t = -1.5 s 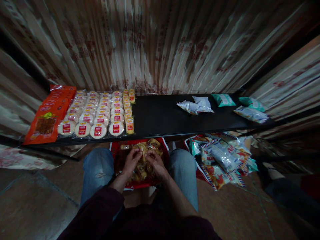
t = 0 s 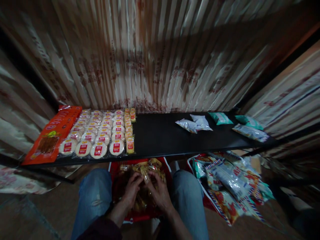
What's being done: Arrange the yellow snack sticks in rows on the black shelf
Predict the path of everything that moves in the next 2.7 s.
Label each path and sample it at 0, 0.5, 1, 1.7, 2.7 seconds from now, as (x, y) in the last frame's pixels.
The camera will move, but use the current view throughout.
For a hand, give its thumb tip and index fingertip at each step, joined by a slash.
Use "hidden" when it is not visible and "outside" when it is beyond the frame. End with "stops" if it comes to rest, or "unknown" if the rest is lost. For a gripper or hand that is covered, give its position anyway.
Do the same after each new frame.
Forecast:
yellow wrapped snack stick: (146, 174) (149, 173) (154, 159) (152, 140) hidden
left hand: (144, 177)/(143, 178) (146, 175)/(145, 178) (149, 168)/(149, 168) (149, 153)/(152, 150) unknown
right hand: (147, 180)/(148, 173) (149, 179)/(149, 172) (156, 165)/(156, 160) (154, 147)/(154, 142) unknown

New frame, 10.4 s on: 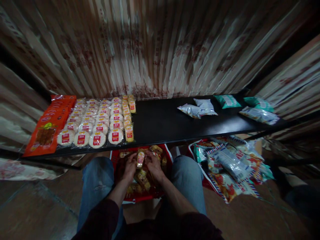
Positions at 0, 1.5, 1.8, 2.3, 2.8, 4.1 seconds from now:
left hand: (137, 160)/(137, 154) (142, 161)/(140, 157) (141, 160)/(139, 157) (139, 160)/(140, 157) (139, 161)/(143, 159) (143, 163)/(142, 161)
right hand: (146, 159)/(143, 152) (144, 158)/(143, 157) (145, 159)/(143, 157) (148, 161)/(147, 156) (149, 162)/(146, 159) (147, 166)/(146, 161)

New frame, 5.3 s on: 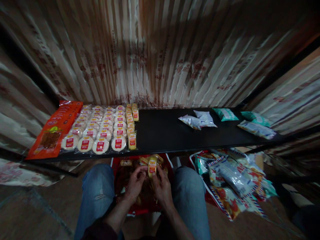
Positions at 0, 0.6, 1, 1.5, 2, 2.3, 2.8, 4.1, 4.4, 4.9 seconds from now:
yellow wrapped snack stick: (153, 167) (154, 150) (152, 136) (151, 123) (145, 118) (143, 118) (140, 117) (138, 117) stops
left hand: (148, 173)/(148, 170) (149, 161)/(151, 154) (148, 146)/(151, 142) (147, 130)/(150, 127) (141, 122)/(143, 120) (141, 120)/(141, 119) (140, 118)/(140, 119) (139, 118)/(139, 119) stops
right hand: (154, 173)/(155, 166) (156, 157)/(156, 150) (154, 143)/(153, 138) (151, 129)/(151, 125) (146, 124)/(145, 120) (144, 122)/(143, 119) (142, 122)/(141, 118) (140, 121)/(140, 116) (140, 118)/(139, 114) (142, 113)/(140, 111)

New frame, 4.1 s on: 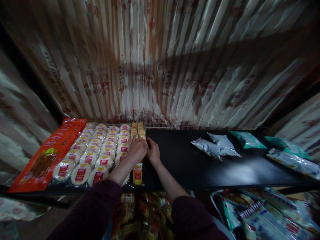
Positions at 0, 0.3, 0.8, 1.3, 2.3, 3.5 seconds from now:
left hand: (145, 143)/(145, 143) (144, 142)/(145, 142) (143, 142)/(144, 141) (143, 142)/(144, 141) (145, 182)/(154, 174) (131, 178)/(139, 170)
right hand: (146, 144)/(146, 138) (146, 141)/(145, 135) (148, 135)/(146, 133) (151, 136)/(149, 134) (146, 151)/(147, 141) (143, 144)/(146, 136)

